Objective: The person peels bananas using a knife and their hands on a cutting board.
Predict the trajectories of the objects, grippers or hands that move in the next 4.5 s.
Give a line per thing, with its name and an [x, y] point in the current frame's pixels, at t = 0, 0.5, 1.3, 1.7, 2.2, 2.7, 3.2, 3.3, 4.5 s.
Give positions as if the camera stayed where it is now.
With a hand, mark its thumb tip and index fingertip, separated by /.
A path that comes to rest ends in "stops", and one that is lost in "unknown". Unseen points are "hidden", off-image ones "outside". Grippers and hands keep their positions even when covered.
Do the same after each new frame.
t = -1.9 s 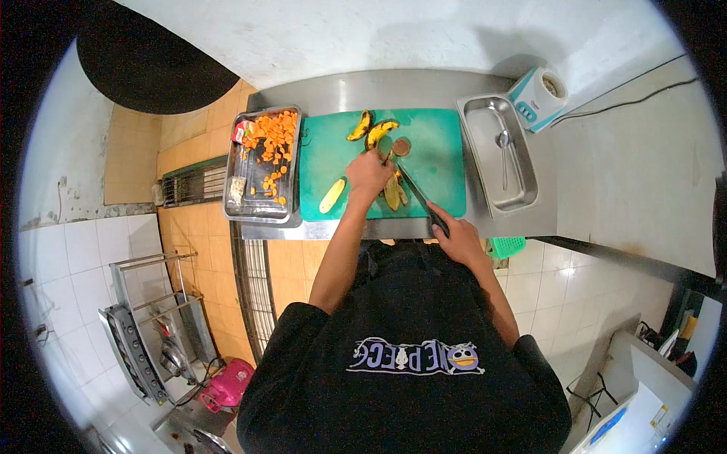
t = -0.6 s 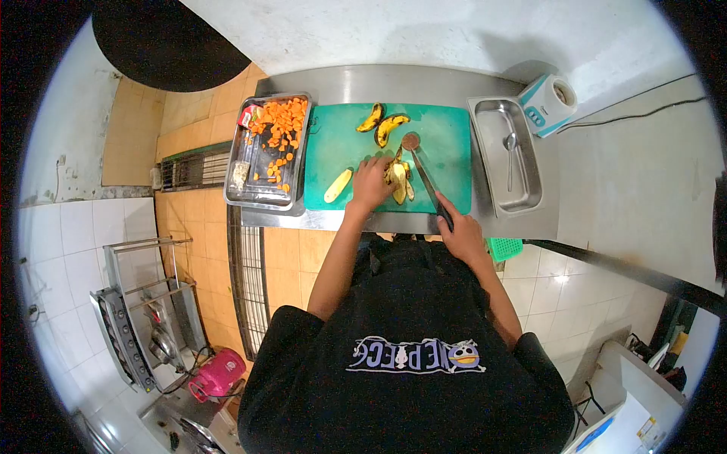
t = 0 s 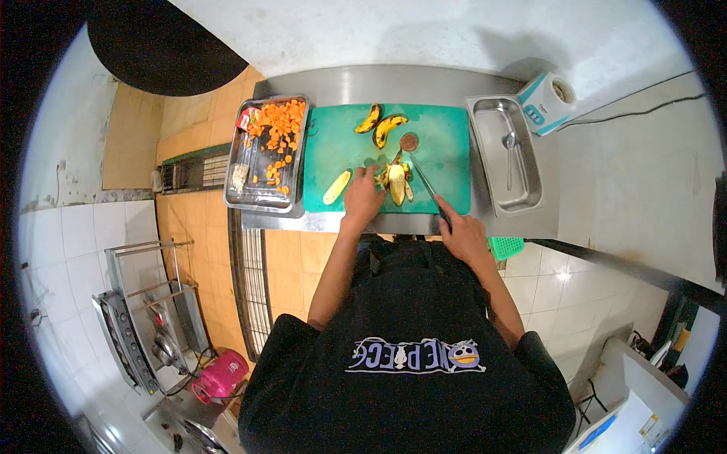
black-handled kitchen knife: [431, 192] [427, 189] [426, 202] [462, 162] [468, 171] [410, 193] [441, 196] [446, 196] [445, 191]
bunch of banana peels: [396, 183] [397, 182] [398, 176] [441, 129] [435, 127] stops
thin dark strip of banana peel: hidden hidden hidden [438, 153] [438, 153] [406, 160] [419, 152] [422, 153] [443, 151]
left hand: [382, 194]/[376, 167] [389, 192]/[384, 168] [394, 186]/[393, 162] [429, 138]/[437, 112] [414, 141]/[421, 121] [375, 185]/[369, 166] [384, 177]/[382, 158] [390, 171]/[391, 154] [400, 197]/[407, 179]
right hand: [444, 221]/[441, 194] [442, 220]/[436, 193] [439, 222]/[430, 197] [466, 183]/[465, 157] [472, 194]/[478, 171] [427, 220]/[421, 195] [453, 224]/[450, 197] [457, 223]/[454, 196] [455, 214]/[457, 189]

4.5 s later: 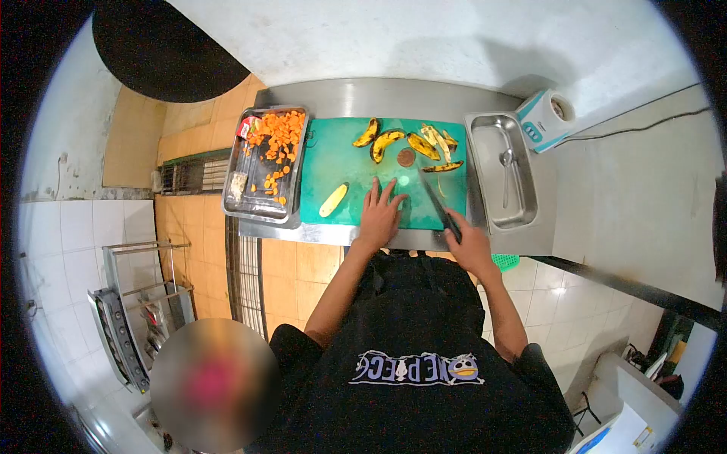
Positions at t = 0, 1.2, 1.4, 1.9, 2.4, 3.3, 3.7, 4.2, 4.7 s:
black-handled kitchen knife: [440, 208] [435, 203] [414, 206] [398, 202] [422, 200] [452, 180] [426, 194] [420, 189] [403, 188]
large black-spotted banana: [384, 141] [384, 141] [384, 141] [384, 141] [385, 141] [386, 141] [396, 136] [356, 154] [325, 173]
left hand: [395, 212]/[402, 195] [379, 160]/[385, 148] [339, 142]/[359, 138] [332, 147]/[364, 140] [380, 158]/[383, 144] [381, 158]/[380, 144] [385, 142]/[391, 128] [346, 147]/[336, 131] [315, 162]/[324, 162]
right hand: [448, 231]/[451, 206] [439, 230]/[446, 216] [419, 234]/[430, 223] [400, 234]/[409, 218] [428, 224]/[436, 211] [455, 207]/[466, 189] [430, 222]/[438, 205] [424, 221]/[430, 205] [403, 215]/[409, 199]

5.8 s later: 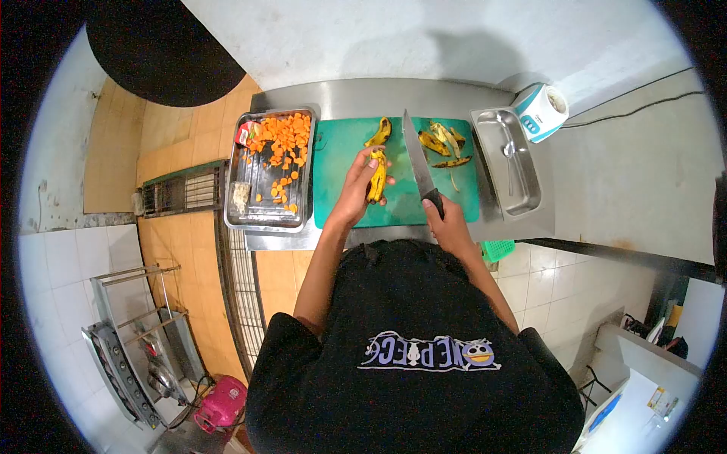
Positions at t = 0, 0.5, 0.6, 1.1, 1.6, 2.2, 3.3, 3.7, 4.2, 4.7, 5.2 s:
black-handled kitchen knife: [421, 170] [410, 161] [410, 191] [365, 201] [358, 201] [435, 170] [443, 170] [448, 184] [457, 210] [452, 187] [425, 170]
large black-spotted banana: [377, 176] [369, 163] [360, 160] [367, 156] [363, 159] [377, 167] [433, 169] [431, 168] [429, 166] [392, 186] [386, 179]
left hand: [375, 159]/[383, 149] [363, 152]/[364, 144] [355, 151]/[356, 144] [353, 140]/[354, 127] [358, 144]/[343, 124] [390, 171]/[378, 143] [420, 176]/[432, 147] [417, 178]/[422, 160] [418, 179]/[426, 149] [404, 204]/[397, 175] [386, 172]/[395, 162]
right hand: [426, 201]/[429, 209] [427, 183]/[418, 195] [413, 194]/[409, 195] [385, 228]/[393, 174] [385, 230]/[388, 178] [440, 200]/[451, 186] [452, 187]/[449, 198] [458, 199]/[454, 211] [470, 224]/[464, 237] [467, 221]/[475, 207] [440, 202]/[441, 188]

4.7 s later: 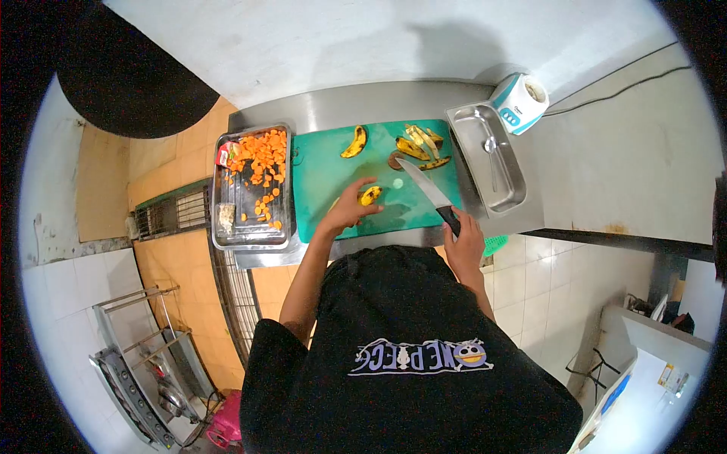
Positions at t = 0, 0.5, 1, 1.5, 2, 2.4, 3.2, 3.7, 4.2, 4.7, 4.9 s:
black-handled kitchen knife: [431, 191] [400, 177] [344, 211] [329, 225] [323, 224] [322, 222] [324, 217] [325, 212] [316, 216] stops
large black-spotted banana: [369, 196] [362, 191] [340, 175] [329, 177] [322, 177] [322, 176] [322, 177] [320, 178] stops
left hand: [384, 213]/[375, 184] [360, 183]/[370, 172] [324, 158]/[340, 152] [302, 162]/[320, 149] [291, 163]/[312, 148] [293, 164]/[312, 151] [292, 166]/[315, 154] [286, 172]/[307, 153] stops
right hand: [448, 224]/[456, 209] [418, 209]/[418, 194] [375, 232]/[370, 209] [363, 241]/[357, 204] [359, 243]/[348, 207] [358, 243]/[349, 207] [357, 241]/[350, 203] [360, 236]/[355, 202] [354, 237]/[348, 197] stops

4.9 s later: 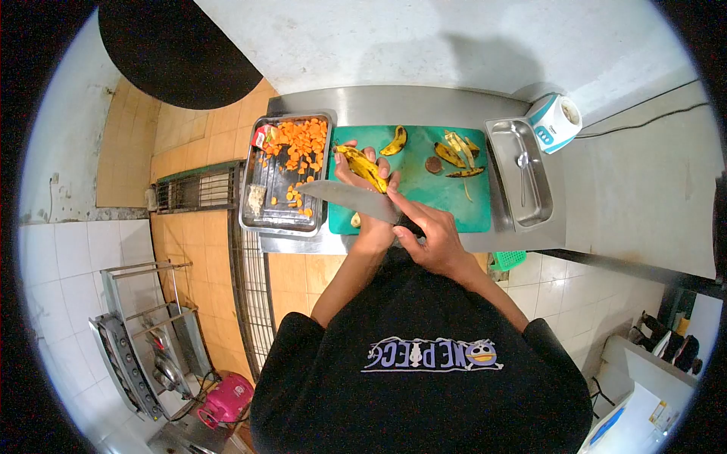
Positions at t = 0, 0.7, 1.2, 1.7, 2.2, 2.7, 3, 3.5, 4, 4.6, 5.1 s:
black-handled kitchen knife: [363, 201] [392, 179] [367, 206] [358, 212] [357, 215] [361, 212] [358, 213] [347, 215] [356, 210] [371, 204] [358, 221]
large black-spotted banana: [365, 167] [372, 167] [364, 168] [354, 170] [352, 172] [353, 173] [345, 174] [340, 174] [347, 174] stops
left hand: [334, 156]/[354, 144] [346, 147]/[364, 143] [336, 152]/[355, 143] [322, 159]/[344, 144] [318, 159]/[340, 145] [317, 163]/[339, 148] [306, 169]/[329, 150] [307, 165]/[331, 152] [312, 166]/[336, 150] [322, 156]/[345, 146] [317, 155]/[339, 141]
right hand: [397, 230]/[393, 189] [413, 213]/[394, 191] [401, 234]/[392, 182] [388, 233]/[380, 187] [387, 235]/[378, 192] [387, 232]/[380, 192] [380, 233]/[375, 191] [378, 235]/[368, 192] [383, 231]/[375, 192] [389, 225]/[376, 187] [384, 239]/[378, 188]

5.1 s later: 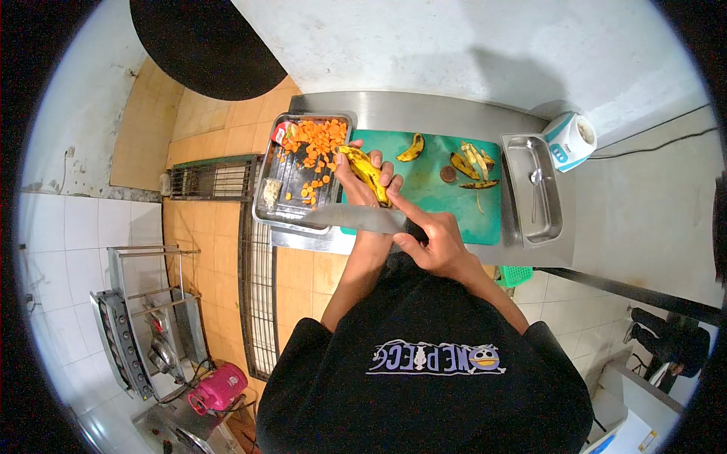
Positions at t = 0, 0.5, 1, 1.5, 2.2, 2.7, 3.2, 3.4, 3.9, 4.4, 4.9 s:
black-handled kitchen knife: [369, 220] [373, 212] [392, 185] [438, 180] [414, 189] [395, 206] [379, 215] [379, 214] [394, 199] [419, 188] [444, 186]
large black-spotted banana: [366, 171] [363, 174] [371, 174] [367, 176] [357, 178] [365, 171] [376, 178] [377, 178] [381, 174] [393, 182] [392, 198]
left hand: [335, 153]/[358, 142] [326, 164]/[352, 150] [343, 150]/[366, 142] [347, 147]/[372, 146] [334, 155]/[356, 150] [337, 160]/[356, 156] [348, 159]/[370, 149] [349, 161]/[371, 151] [359, 154]/[382, 149] [380, 151]/[405, 156] [390, 165]/[413, 181]
right hand: [394, 239]/[391, 190] [393, 234]/[390, 195] [411, 216]/[391, 192] [453, 191]/[410, 188] [429, 210]/[418, 178] [415, 225]/[424, 180] [400, 233]/[399, 188] [401, 232]/[399, 192] [413, 221]/[398, 195] [435, 202]/[407, 222] [459, 196]/[431, 212]

